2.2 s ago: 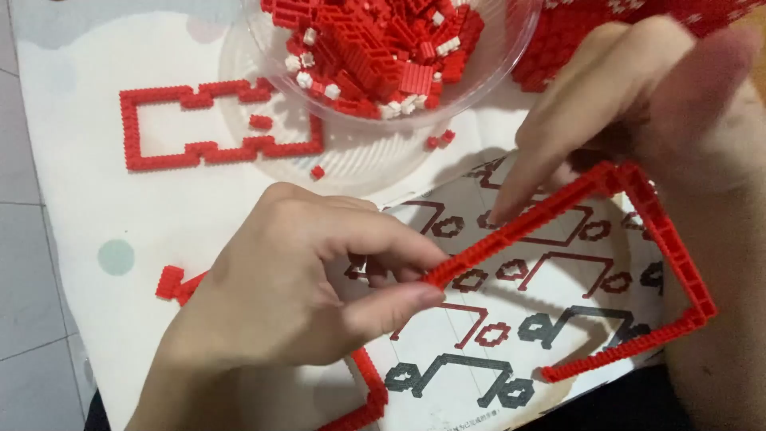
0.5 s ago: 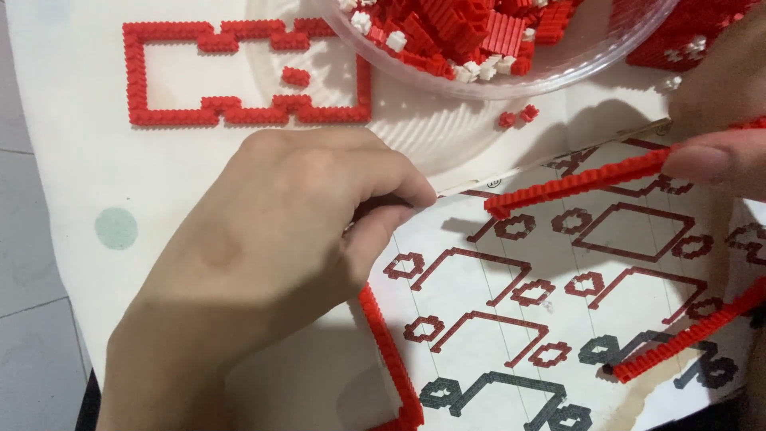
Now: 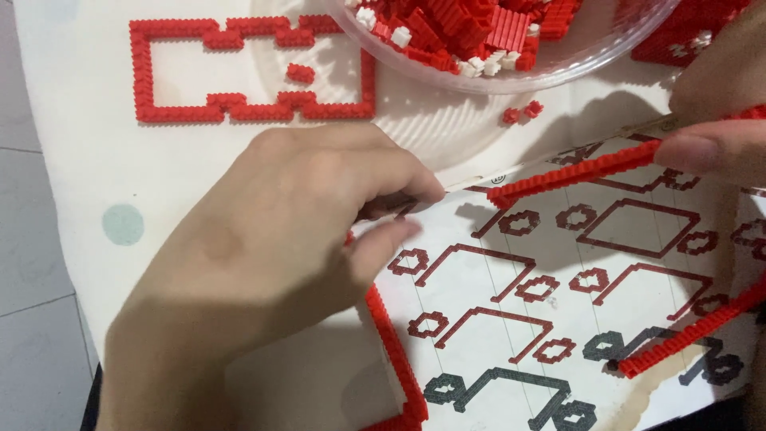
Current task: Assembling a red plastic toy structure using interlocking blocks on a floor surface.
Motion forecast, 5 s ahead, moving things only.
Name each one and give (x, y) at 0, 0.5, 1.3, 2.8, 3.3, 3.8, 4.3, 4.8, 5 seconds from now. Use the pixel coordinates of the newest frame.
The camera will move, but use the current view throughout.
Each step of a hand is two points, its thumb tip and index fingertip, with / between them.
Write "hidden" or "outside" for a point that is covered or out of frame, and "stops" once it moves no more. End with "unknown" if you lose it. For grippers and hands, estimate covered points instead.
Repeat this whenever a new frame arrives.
red U-shaped block frame: hidden outside outside hidden hidden (668, 201) (733, 421) outside (751, 186)
short red block strip: hidden hidden hidden hidden hidden hidden hidden (403, 284) (427, 279)
left hand: (398, 232)/(425, 206) (435, 288)/(459, 200) (486, 267)/(486, 268) (407, 209)/(423, 180) (399, 264)/(441, 191) (526, 263)/(551, 210) (536, 186)/(540, 167) (563, 219)/(608, 153) (571, 214)/(611, 163)

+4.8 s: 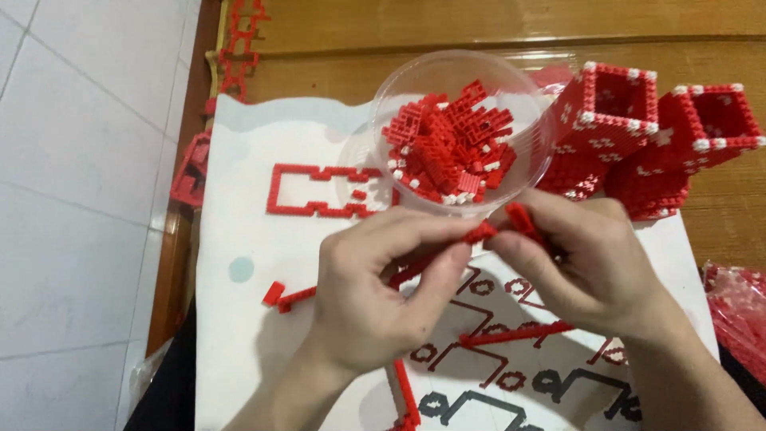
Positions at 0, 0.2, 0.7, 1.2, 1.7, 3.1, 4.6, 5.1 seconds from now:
red U-shaped block frame: (545, 249) (539, 247) (572, 271) (596, 273) (595, 268) (604, 279) (596, 291) (597, 293)
red U-shaped block frame: (400, 374) (400, 374) (400, 374) (400, 374) (395, 339) (312, 283) (364, 275) (406, 349)
short red block strip: (413, 269) (421, 267) (392, 263) (372, 260) (356, 258) hidden hidden hidden
tiny red brick: hidden hidden hidden hidden hidden (513, 189) (474, 228) (464, 269)
left hand: (466, 248)/(475, 227) (466, 245)/(476, 230) (457, 180)/(454, 189) (445, 246)/(438, 256) (348, 295)/(320, 281) (418, 283)/(407, 260) (462, 317)/(467, 280) (525, 382)/(519, 400)
right hand: (498, 241)/(517, 254) (502, 232)/(501, 230) (495, 149)/(509, 191) (491, 160)/(483, 174) (504, 158)/(503, 188) (524, 185)/(514, 211) (485, 231)/(487, 260) (464, 269)/(512, 283)

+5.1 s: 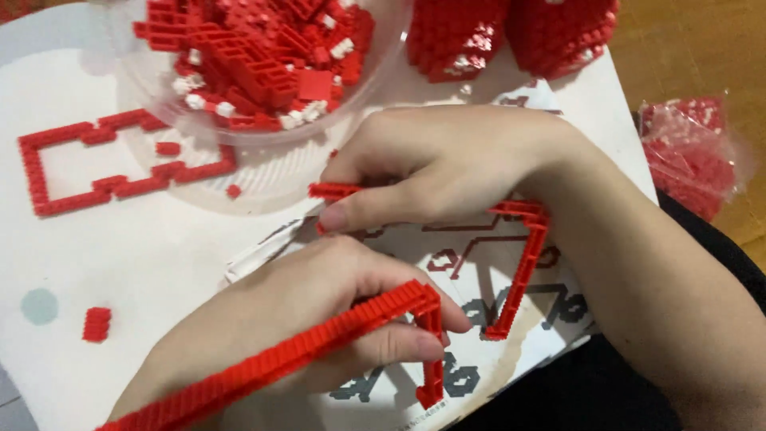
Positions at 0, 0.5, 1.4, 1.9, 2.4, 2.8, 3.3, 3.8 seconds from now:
red U-shaped block frame: (503, 208) (495, 213) (519, 198) (529, 200) (556, 248) (553, 276) (563, 264) (559, 196)
red U-shaped block frame: (263, 363) (274, 324) hidden hidden hidden (238, 379) (215, 368) (378, 292)
short red block strip: hidden hidden hidden hidden hidden (241, 321) (232, 302) (237, 251)
tiny red brick: (322, 226) (315, 220) (336, 208) (360, 198) (392, 183) (398, 195) (400, 194) (380, 191)
left hand: (436, 344)/(436, 362) (445, 339)/(423, 336) (387, 399)/(390, 401) unknown
right hand: (321, 226)/(394, 224) (319, 224)/(383, 228) (345, 207)/(410, 209) (368, 198)/(431, 210) (402, 186)/(451, 196) (413, 202)/(464, 189) (415, 201)/(462, 199) (389, 201)/(437, 214)

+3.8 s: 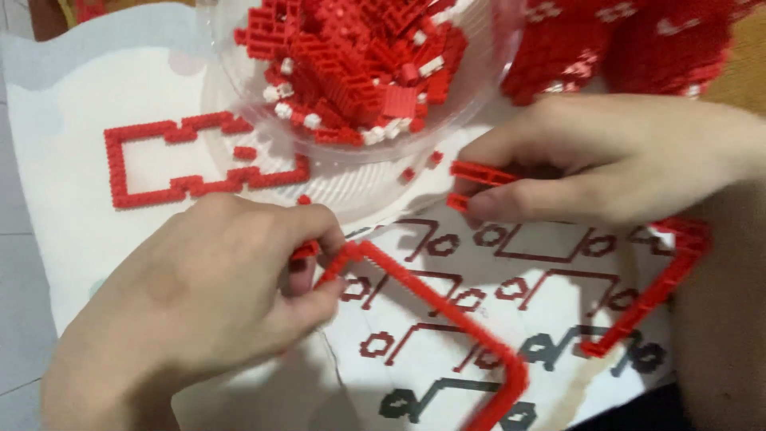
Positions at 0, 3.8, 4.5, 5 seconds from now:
red U-shaped block frame: (670, 227) hidden hidden (627, 271)
red U-shaped block frame: (440, 305) (412, 341) (413, 338) (384, 358)
short red block strip: (305, 251) (332, 300) (313, 316) (280, 230)
tiny red brick: (457, 202) hidden hidden (390, 197)
left hand: (320, 283)/(314, 277) (343, 309)/(328, 327) (383, 309)/(400, 293) (386, 206)/(410, 163)

